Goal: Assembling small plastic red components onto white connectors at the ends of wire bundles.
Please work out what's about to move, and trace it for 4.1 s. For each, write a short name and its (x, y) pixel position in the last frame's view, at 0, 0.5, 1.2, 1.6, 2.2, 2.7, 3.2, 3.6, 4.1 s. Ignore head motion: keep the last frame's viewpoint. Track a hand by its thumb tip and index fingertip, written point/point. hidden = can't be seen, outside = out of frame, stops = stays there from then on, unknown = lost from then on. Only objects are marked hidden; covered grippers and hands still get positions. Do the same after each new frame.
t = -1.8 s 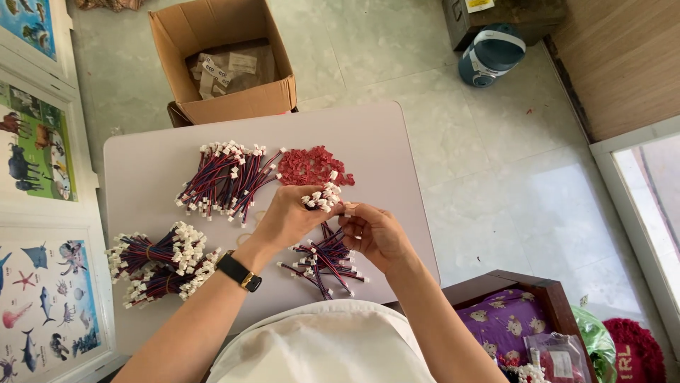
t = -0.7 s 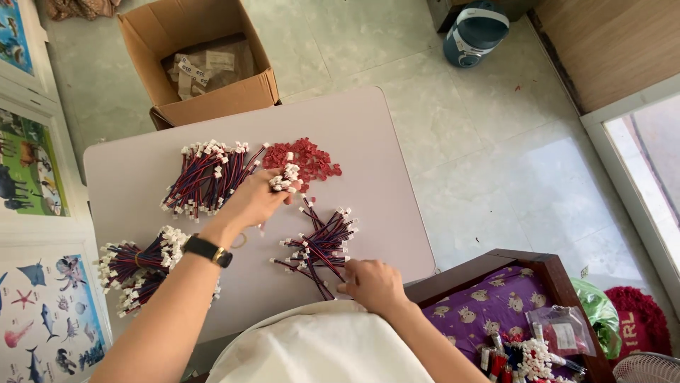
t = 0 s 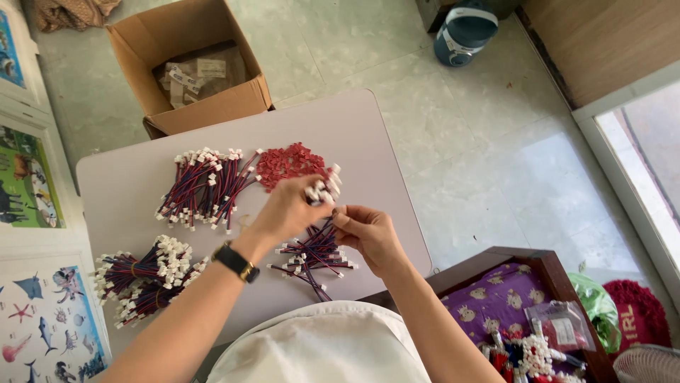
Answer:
thick bunch of red and blue wires with white connectors: (321, 190) (290, 208) (303, 210) (309, 211) (314, 180) (314, 195) (298, 211) (293, 211) (265, 192)
left hand: (333, 204)/(329, 199) (308, 217)/(308, 219) (313, 221)/(315, 213) (314, 220)/(323, 209) (303, 190)/(303, 181) (327, 211)/(325, 207) (302, 224)/(316, 209) (313, 222)/(312, 222) (275, 202)/(286, 190)
right hand: (336, 217)/(334, 215) (324, 204)/(319, 207) (323, 207)/(321, 214) (331, 208)/(328, 213) (347, 273)/(344, 267) (330, 204)/(329, 212) (321, 211)/(328, 196) (327, 208)/(322, 216) (329, 305)/(336, 299)

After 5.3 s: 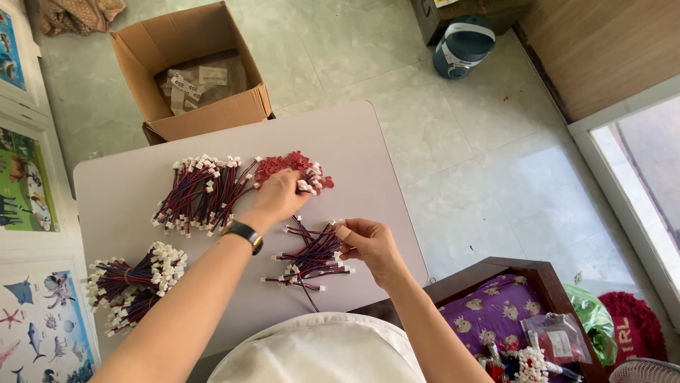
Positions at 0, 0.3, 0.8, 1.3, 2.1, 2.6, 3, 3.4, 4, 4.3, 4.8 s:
thick bunch of red and blue wires with white connectors: (308, 181) (297, 184) (312, 203) (307, 208) (318, 187) (296, 191) (300, 203) (309, 216) (302, 218) (294, 193) (311, 201)
single red and blue wire with white connectors: (310, 298) (310, 298) (310, 298) (310, 298) (325, 282) (334, 236) (329, 222) (327, 227) hidden hidden hidden
left hand: (304, 194)/(302, 189) (320, 208)/(314, 195) (324, 223)/(320, 213) (332, 214)/(316, 226) (311, 201)/(306, 189) (319, 204)/(306, 213) (319, 218)/(311, 223) (331, 227)/(314, 235) (306, 229)/(304, 231) (299, 210)/(293, 207) (300, 213)/(296, 205)
right hand: (336, 228)/(336, 229) (336, 219)/(331, 221) (338, 211)/(338, 201) (336, 207)/(328, 211) (339, 286)/(335, 279) (345, 241)/(341, 235) (333, 231)/(335, 225) (335, 223)/(334, 222) (324, 225)/(322, 227) (327, 286)/(324, 284) (326, 266)/(322, 264)

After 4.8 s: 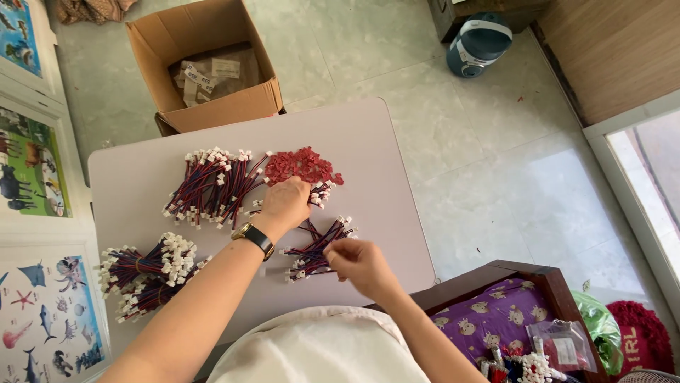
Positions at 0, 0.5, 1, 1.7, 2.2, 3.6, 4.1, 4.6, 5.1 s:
thick bunch of red and blue wires with white connectors: (317, 194) (321, 188) (312, 190) (310, 206) (308, 224) hidden hidden hidden hidden
small bunch of red and blue wires with white connectors: hidden hidden hidden hidden hidden (331, 279) (337, 276) (343, 261) (350, 215)
left hand: (306, 205)/(302, 197) (312, 199)/(309, 191) (340, 212)/(324, 212) (329, 218)/(312, 229) (313, 232)/(316, 223) (218, 201)/(172, 148) (303, 200)/(316, 180) (331, 200)/(330, 197) (351, 211)/(357, 209)
right hand: (331, 258)/(327, 255) (338, 238)/(336, 231) (343, 209)/(334, 212) (340, 214)/(338, 218) (336, 218)/(335, 224) (340, 288)/(340, 243) (359, 280)/(354, 267) (360, 264)/(357, 257) (356, 217)/(349, 216)

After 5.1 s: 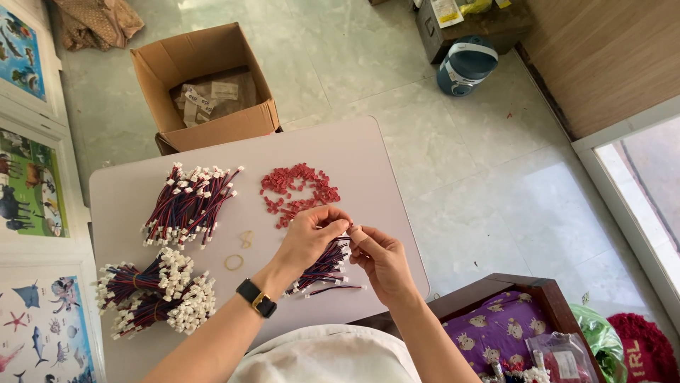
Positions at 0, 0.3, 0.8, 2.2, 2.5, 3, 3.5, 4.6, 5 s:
small bunch of red and blue wires with white connectors: (348, 230) (340, 232) (317, 239) (335, 209) (344, 203) (338, 224) (332, 217) (330, 227) (325, 248)
single red and blue wire with white connectors: (338, 287) (338, 287) (338, 287) (343, 290) (349, 271) (350, 229) (350, 229) (346, 229) (341, 247)
left hand: (349, 225)/(355, 224) (336, 229)/(341, 227) (325, 242)/(333, 237) (332, 214)/(334, 208) (336, 207)/(341, 204) (348, 237)/(352, 227) (348, 231)/(350, 227) (352, 238)/(345, 236) (341, 256)/(341, 254)
right hand: (355, 232)/(348, 230) (353, 232)/(342, 233) (341, 239)/(342, 219) (369, 290)/(367, 286) (367, 271)/(366, 268) (352, 231)/(353, 223) (357, 228)/(363, 212) (355, 228)/(349, 234) (347, 247)/(343, 254)

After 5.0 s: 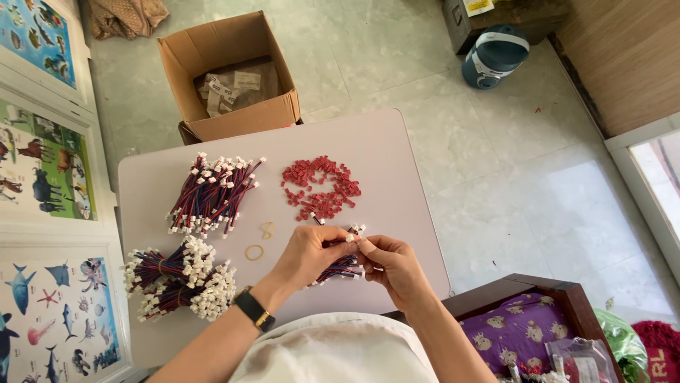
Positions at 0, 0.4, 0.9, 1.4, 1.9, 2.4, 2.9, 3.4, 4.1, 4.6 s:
small bunch of red and blue wires with white connectors: (339, 240) (272, 168) (282, 173) (338, 222) (333, 223) (320, 188) (360, 193) (349, 202) (345, 211) (341, 219)
left hand: (355, 249)/(355, 247) (274, 176)/(269, 180) (286, 181)/(278, 177) (347, 226)/(354, 224) (353, 229)/(356, 227) (328, 194)/(328, 195) (357, 196)/(356, 193) (367, 209)/(354, 225) (356, 223)/(360, 221) (358, 226)/(354, 229)
right hand: (361, 240)/(356, 247) (371, 276)/(370, 271) (373, 262)/(369, 258) (359, 230)/(365, 212) (359, 222)/(353, 229) (356, 279)/(353, 267) (361, 260)/(362, 253) (370, 217)/(363, 218) (372, 216)/(378, 199) (363, 221)/(355, 225)

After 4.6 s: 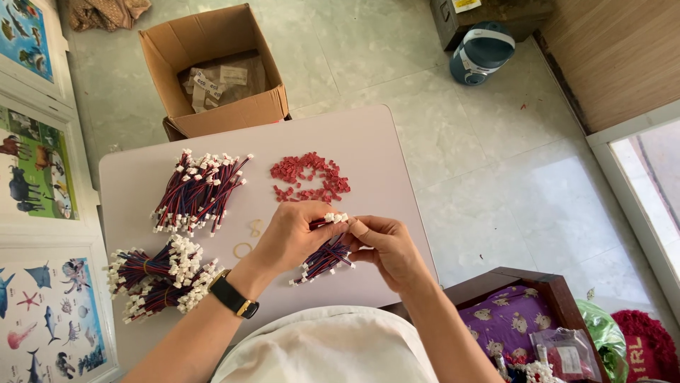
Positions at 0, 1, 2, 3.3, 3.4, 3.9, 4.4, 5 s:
small bunch of red and blue wires with white connectors: (329, 220) (330, 180) (329, 203) (318, 220) (318, 221) (247, 187) (268, 195) (309, 220)
left hand: (347, 227)/(343, 230) (325, 192)/(317, 192) (342, 207)/(341, 218) (341, 227)/(336, 231) (341, 228)/(339, 229) (266, 196)/(257, 216) (279, 204)/(268, 208) (319, 231)/(312, 243)
right hand: (352, 221)/(344, 226) (355, 258)/(352, 252) (354, 217)/(344, 220) (346, 220)/(341, 222) (347, 218)/(341, 221) (346, 263)/(346, 258) (341, 253)/(346, 248) (326, 225)/(327, 226)

